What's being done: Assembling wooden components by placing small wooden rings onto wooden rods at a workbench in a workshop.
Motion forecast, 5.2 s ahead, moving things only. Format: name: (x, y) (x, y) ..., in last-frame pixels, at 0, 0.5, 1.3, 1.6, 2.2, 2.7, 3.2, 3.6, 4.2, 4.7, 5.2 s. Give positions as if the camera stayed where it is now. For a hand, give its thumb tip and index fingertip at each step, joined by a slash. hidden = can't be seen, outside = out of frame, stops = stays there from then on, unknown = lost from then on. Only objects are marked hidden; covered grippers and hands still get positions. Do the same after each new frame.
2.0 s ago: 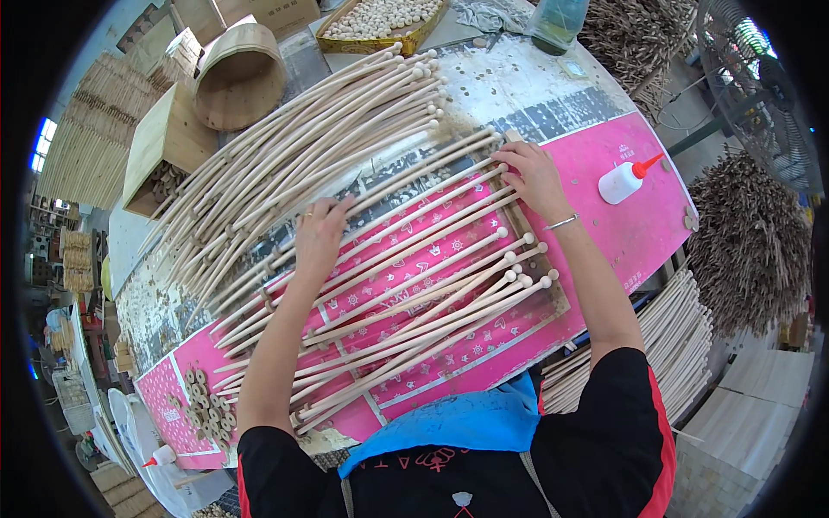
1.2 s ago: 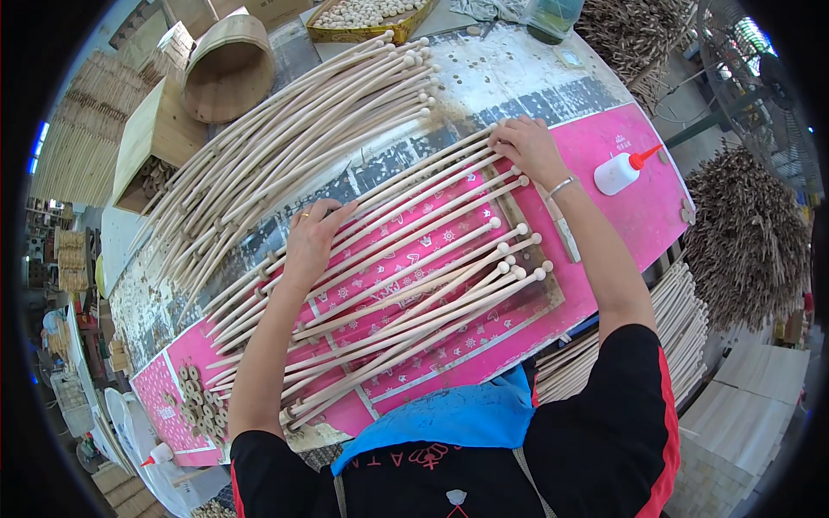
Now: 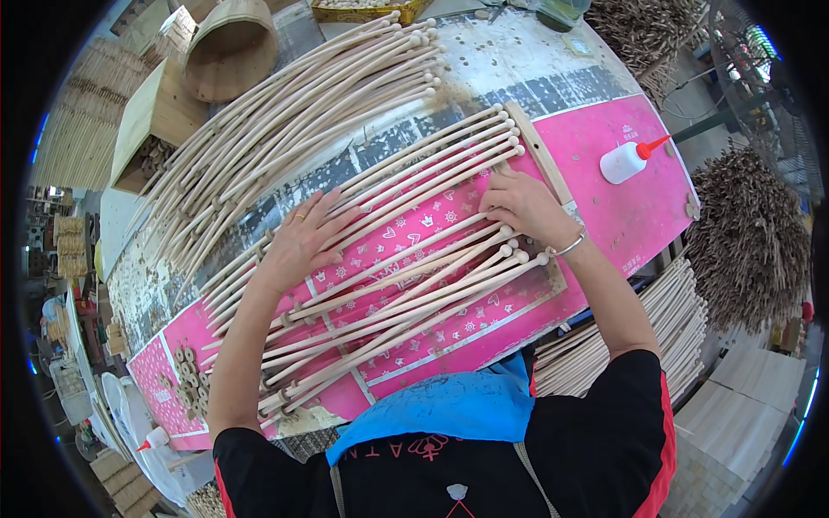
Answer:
ball-tipped wooden rod: (367, 218) (351, 225) stops
ball-tipped wooden rod: (370, 227) (355, 235) stops
ball-tipped wooden rod: (359, 276) (358, 256) (361, 244) stops
ball-tipped wooden rod: (377, 285) (377, 285) (371, 271) (372, 260) (371, 253) stops
ball-tipped wooden rod: (387, 284) (387, 284) (381, 289) (380, 268) (378, 261) (375, 262) (375, 264) stops
left hand: (341, 263)/(355, 210) (312, 298)/(311, 268) (313, 327)/(318, 309) (323, 306)/(320, 274) (320, 302)/(316, 272) (322, 302)/(329, 276) (331, 298)/(338, 274) (336, 293)/(340, 271) (337, 294)/(336, 272) (343, 301)/(342, 279) (370, 321)/(373, 297)
right hand: (491, 218)/(489, 210) (527, 170)/(528, 164) (536, 214)/(530, 197) (530, 195)/(529, 184) (531, 176)/(527, 154) (530, 179)/(530, 156) (533, 180)/(528, 161) (534, 164)/(535, 158) (510, 136)/(516, 133) (516, 173)/(514, 164) (460, 307)/(442, 275)

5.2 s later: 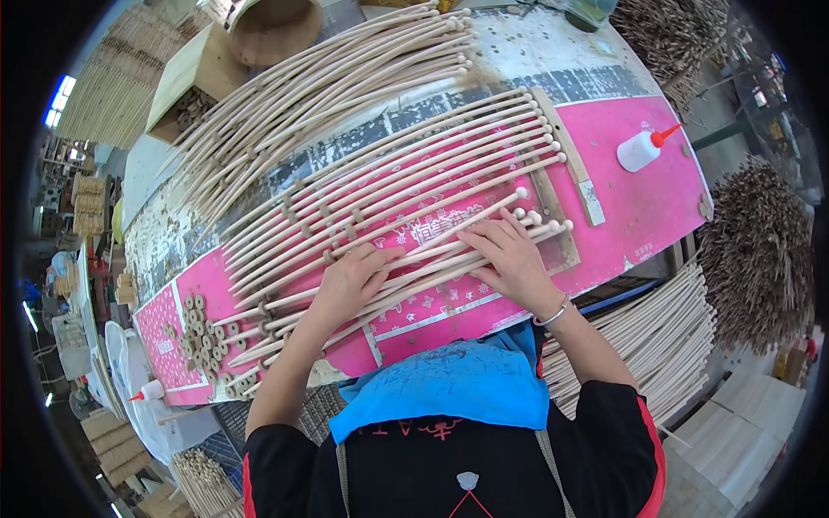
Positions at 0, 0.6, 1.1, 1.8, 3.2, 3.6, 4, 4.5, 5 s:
bunch of ball-tipped wooden rods: (402, 278) (406, 266) (412, 240) (367, 192) (436, 226) (403, 223) (448, 263) (442, 235) (397, 223)
ball-tipped wooden rod: hidden (420, 283) (418, 291) (425, 235) (468, 231) stops
ball-tipped wooden rod: hidden hidden hidden hidden (438, 274) (442, 259) (444, 244) stops
left hand: (387, 275)/(394, 253) (384, 289)/(389, 263) (388, 269)/(395, 251) (298, 278)/(307, 248) (404, 272)/(411, 257) (364, 285)/(370, 268) (416, 313)/(419, 302) (400, 285)/(408, 273) (347, 296)/(359, 278)
right hand: (477, 272)/(463, 234) (572, 208)/(586, 182) (502, 252)/(491, 240) (558, 181)/(558, 167) (519, 239)/(513, 225) (508, 221)/(510, 215) (575, 212)/(578, 201) (511, 254)/(501, 239) (504, 261)/(497, 253)

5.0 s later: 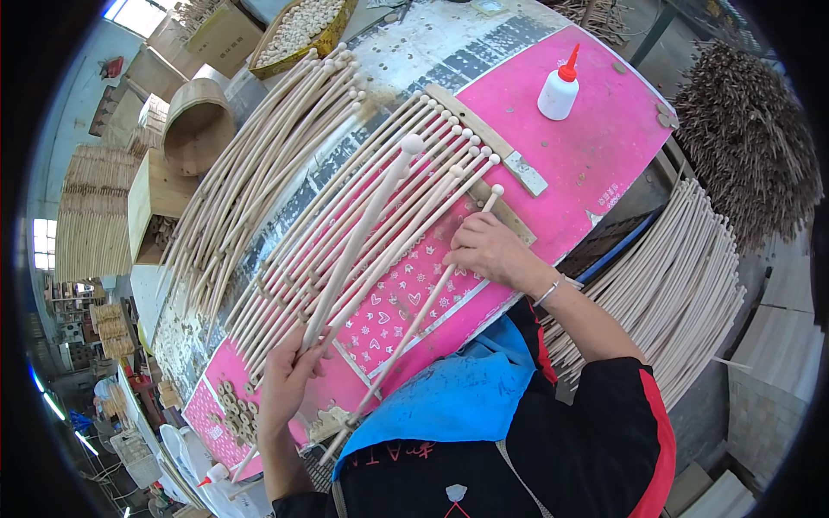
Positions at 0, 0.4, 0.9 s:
bunch of ball-tipped wooden rods: (342, 272) (337, 275) (407, 292)
ball-tipped wooden rod: (416, 321) (387, 287) (387, 291)
left hand: (318, 349)/(326, 331) (320, 351)/(325, 330) (381, 341)/(384, 339)
right hand: (461, 267)/(451, 262) (461, 228)/(450, 224) (506, 227)/(502, 207)

